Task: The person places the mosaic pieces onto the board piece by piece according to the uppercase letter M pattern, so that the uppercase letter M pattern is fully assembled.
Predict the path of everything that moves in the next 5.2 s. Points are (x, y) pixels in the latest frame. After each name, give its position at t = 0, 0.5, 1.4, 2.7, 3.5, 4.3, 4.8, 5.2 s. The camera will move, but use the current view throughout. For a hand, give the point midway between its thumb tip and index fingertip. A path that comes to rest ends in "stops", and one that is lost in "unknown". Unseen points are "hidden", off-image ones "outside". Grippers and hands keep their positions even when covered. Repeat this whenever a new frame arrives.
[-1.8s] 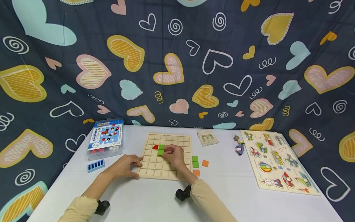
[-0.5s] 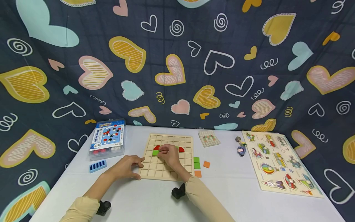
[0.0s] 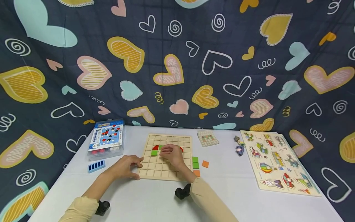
orange square tile: (205, 164) (205, 164) (205, 163) (183, 156) (163, 158) (157, 159) (154, 160) (154, 159)
right hand: (158, 152) (183, 151) (205, 164) (183, 156) (162, 157) (156, 159) (153, 159) (153, 159)

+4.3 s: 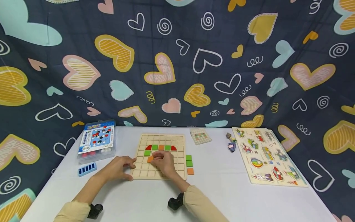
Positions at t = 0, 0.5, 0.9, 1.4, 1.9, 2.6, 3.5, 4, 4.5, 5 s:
right hand: (150, 159) (146, 159) (146, 159) (147, 157) (149, 156) (185, 152) (190, 156) (189, 157) (191, 155) (187, 153)

